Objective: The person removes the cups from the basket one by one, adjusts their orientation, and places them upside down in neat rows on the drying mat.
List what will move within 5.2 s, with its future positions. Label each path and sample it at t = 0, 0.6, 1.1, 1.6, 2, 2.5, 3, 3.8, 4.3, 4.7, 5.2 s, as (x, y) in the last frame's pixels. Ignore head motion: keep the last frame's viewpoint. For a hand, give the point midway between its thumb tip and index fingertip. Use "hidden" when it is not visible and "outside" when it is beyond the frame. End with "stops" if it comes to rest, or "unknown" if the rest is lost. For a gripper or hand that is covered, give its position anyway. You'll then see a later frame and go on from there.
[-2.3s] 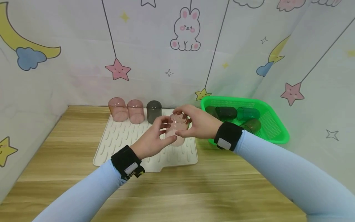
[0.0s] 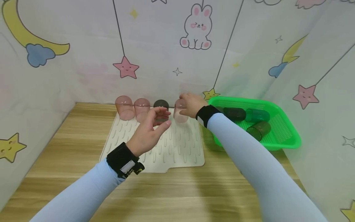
right hand: (177, 105) (176, 107) (173, 108) (172, 110) (172, 108) (173, 106) (179, 103) (214, 113) (229, 123) (236, 128) (236, 132)

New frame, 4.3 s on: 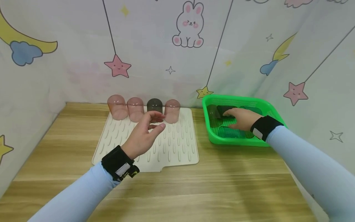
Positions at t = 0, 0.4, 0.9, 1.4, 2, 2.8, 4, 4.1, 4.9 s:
teal translucent cup: (229, 132) (229, 132) (229, 132) (225, 129) (227, 126) (232, 115) (201, 127) (200, 128) (196, 129)
left hand: (161, 120) (161, 120) (162, 120) (162, 121) (164, 122) (168, 122) (177, 125) (177, 125) (179, 131)
right hand: (222, 121) (229, 125) (229, 130) (228, 131) (229, 128) (230, 118) (197, 131) (195, 132) (190, 134)

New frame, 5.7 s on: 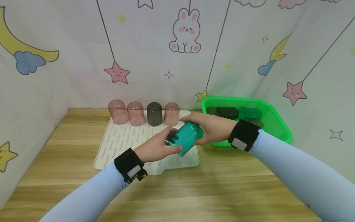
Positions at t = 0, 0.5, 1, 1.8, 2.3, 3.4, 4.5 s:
teal translucent cup: (186, 138) (181, 135) (179, 131) (179, 132) (179, 135) (177, 131) (143, 123)
left hand: (177, 139) (174, 137) (174, 134) (171, 129) (174, 123) (174, 122) (139, 116)
right hand: (184, 133) (183, 127) (182, 126) (178, 128) (178, 131) (178, 127) (183, 128)

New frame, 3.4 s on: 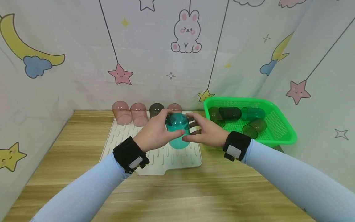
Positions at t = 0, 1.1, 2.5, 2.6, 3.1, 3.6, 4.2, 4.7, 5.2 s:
teal translucent cup: (179, 131) (149, 124) (119, 130) (120, 131) (120, 133) (120, 133) (120, 133) (118, 130) (118, 130)
left hand: (176, 122) (142, 116) (113, 123) (113, 123) (114, 125) (113, 125) (113, 125) (115, 118) (132, 117)
right hand: (180, 127) (184, 128) (184, 131) (184, 131) (184, 132) (184, 132) (183, 133) (183, 131) (188, 126)

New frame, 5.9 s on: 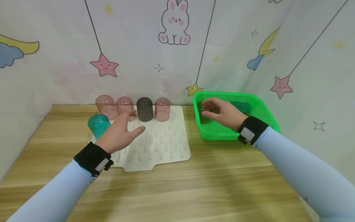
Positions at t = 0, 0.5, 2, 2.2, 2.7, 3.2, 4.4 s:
right hand: (199, 109) (220, 109) (238, 113) (238, 114) (238, 115) (235, 117) (236, 112)

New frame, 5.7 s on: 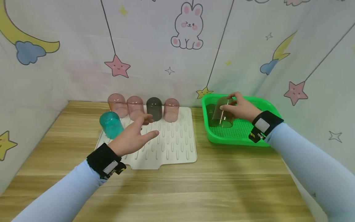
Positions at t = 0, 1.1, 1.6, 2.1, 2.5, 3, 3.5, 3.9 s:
amber translucent cup: (224, 112) (185, 124) (175, 128) (172, 131) (170, 133) (167, 130) stops
left hand: (152, 123) (156, 128) (163, 130) (165, 130) (165, 131) (161, 128) stops
right hand: (220, 102) (182, 114) (170, 120) (166, 124) (167, 122) (169, 123) (168, 127) (167, 129)

